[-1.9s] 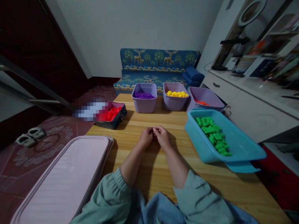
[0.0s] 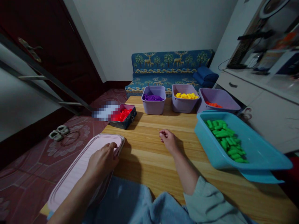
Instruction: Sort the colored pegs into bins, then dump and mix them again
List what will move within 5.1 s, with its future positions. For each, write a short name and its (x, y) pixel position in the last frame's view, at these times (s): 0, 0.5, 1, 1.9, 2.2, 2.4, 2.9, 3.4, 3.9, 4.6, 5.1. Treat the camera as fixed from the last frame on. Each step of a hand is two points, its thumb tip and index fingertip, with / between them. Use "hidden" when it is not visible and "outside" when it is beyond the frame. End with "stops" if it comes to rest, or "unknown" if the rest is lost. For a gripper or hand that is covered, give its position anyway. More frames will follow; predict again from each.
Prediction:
pink plastic lid: (85, 169) (86, 175) (86, 176) (99, 179) (102, 176) (116, 173) (136, 121) (149, 119) (151, 121) (147, 122) (147, 122)
left hand: (113, 155)/(116, 148) (111, 163)/(109, 151) (112, 166)/(119, 157) unknown
right hand: (161, 135)/(160, 134) (161, 135)/(160, 134) (158, 136)/(157, 135) (126, 164)/(124, 165) (131, 165)/(126, 164) (143, 163)/(138, 162) (165, 126)/(163, 125) (164, 122)/(164, 125) (165, 122)/(164, 119) (150, 133)/(148, 125) (161, 129)/(160, 131)

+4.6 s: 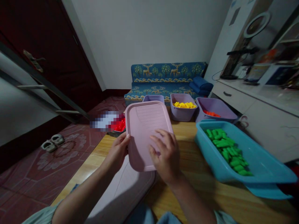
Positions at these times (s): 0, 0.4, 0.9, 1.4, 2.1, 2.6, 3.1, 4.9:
pink plastic lid: (149, 134) (148, 134) (154, 97) (154, 102) stops
pink plastic lid: (122, 192) (122, 192) (122, 192) (122, 192) (122, 192) (117, 189) (117, 188) (181, 94)
left hand: (135, 135)/(136, 135) (136, 136)/(136, 135) (144, 104)/(142, 106) (144, 108)/(143, 109) (144, 110)/(142, 110) (122, 160)/(125, 154) (118, 158)/(121, 158) (171, 104)/(169, 102)
right hand: (152, 145)/(150, 137) (162, 140)/(161, 142) (162, 105)/(163, 107) (165, 109)/(163, 110) (162, 110)/(161, 113) (139, 164)/(143, 156) (141, 157)/(142, 157) (192, 105)/(192, 105)

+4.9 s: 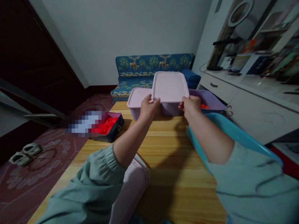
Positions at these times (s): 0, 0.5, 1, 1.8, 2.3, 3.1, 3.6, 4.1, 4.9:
pink plastic lid: (170, 86) (174, 91) stops
pink plastic lid: (131, 188) (131, 188) (131, 188) (131, 188) (131, 188) (131, 188) (113, 187) (110, 199) (104, 203)
left hand: (160, 99)/(157, 97) (165, 96)/(166, 99) (165, 97)/(165, 100) (163, 99)/(164, 98) (164, 99)/(163, 99) (166, 113)/(165, 114) (123, 162)/(125, 149) (130, 152)/(133, 148) (118, 160)/(119, 159)

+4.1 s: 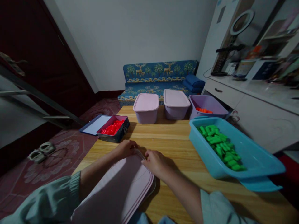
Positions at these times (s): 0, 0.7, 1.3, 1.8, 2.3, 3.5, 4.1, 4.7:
pink plastic lid: (117, 192) (113, 193) (112, 191) (140, 131) (170, 125) (210, 102) (208, 104) (208, 104)
left hand: (134, 152)/(138, 149) (124, 158)/(125, 158) (124, 147)/(122, 147) (119, 132)/(129, 136) (158, 143)/(158, 145) (198, 105)/(197, 108) (198, 108)/(195, 109) (198, 108)/(197, 109)
right hand: (144, 162)/(145, 158) (144, 202)/(141, 200) (139, 210)/(138, 204) (167, 134)/(167, 136) (187, 133)/(188, 122) (225, 107)/(226, 105) (221, 110)/(222, 109) (221, 110)/(223, 111)

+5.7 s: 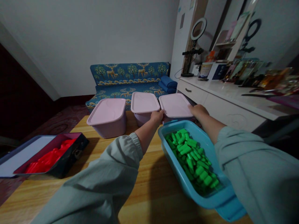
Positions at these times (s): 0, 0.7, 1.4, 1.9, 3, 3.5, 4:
clear lid with blue handle: outside outside outside outside outside (118, 189) (200, 153)
left hand: (165, 110)/(165, 114) (165, 110)/(166, 116) (142, 134)/(141, 136) (47, 218)/(55, 214) outside (13, 223)/(44, 203) (160, 135)/(159, 145)
right hand: (188, 106)/(193, 110) (187, 106)/(195, 109) (191, 101)/(198, 104) outside outside (152, 170)/(153, 162) (221, 143)/(220, 143)

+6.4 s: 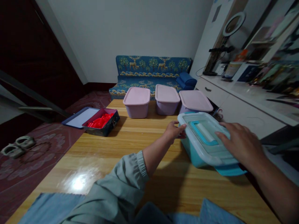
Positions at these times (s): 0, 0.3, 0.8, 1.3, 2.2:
left hand: (186, 125)/(181, 122) (158, 142)/(160, 138) unknown
right hand: (216, 130)/(218, 126) (157, 150)/(153, 145) (145, 159)/(142, 160) stops

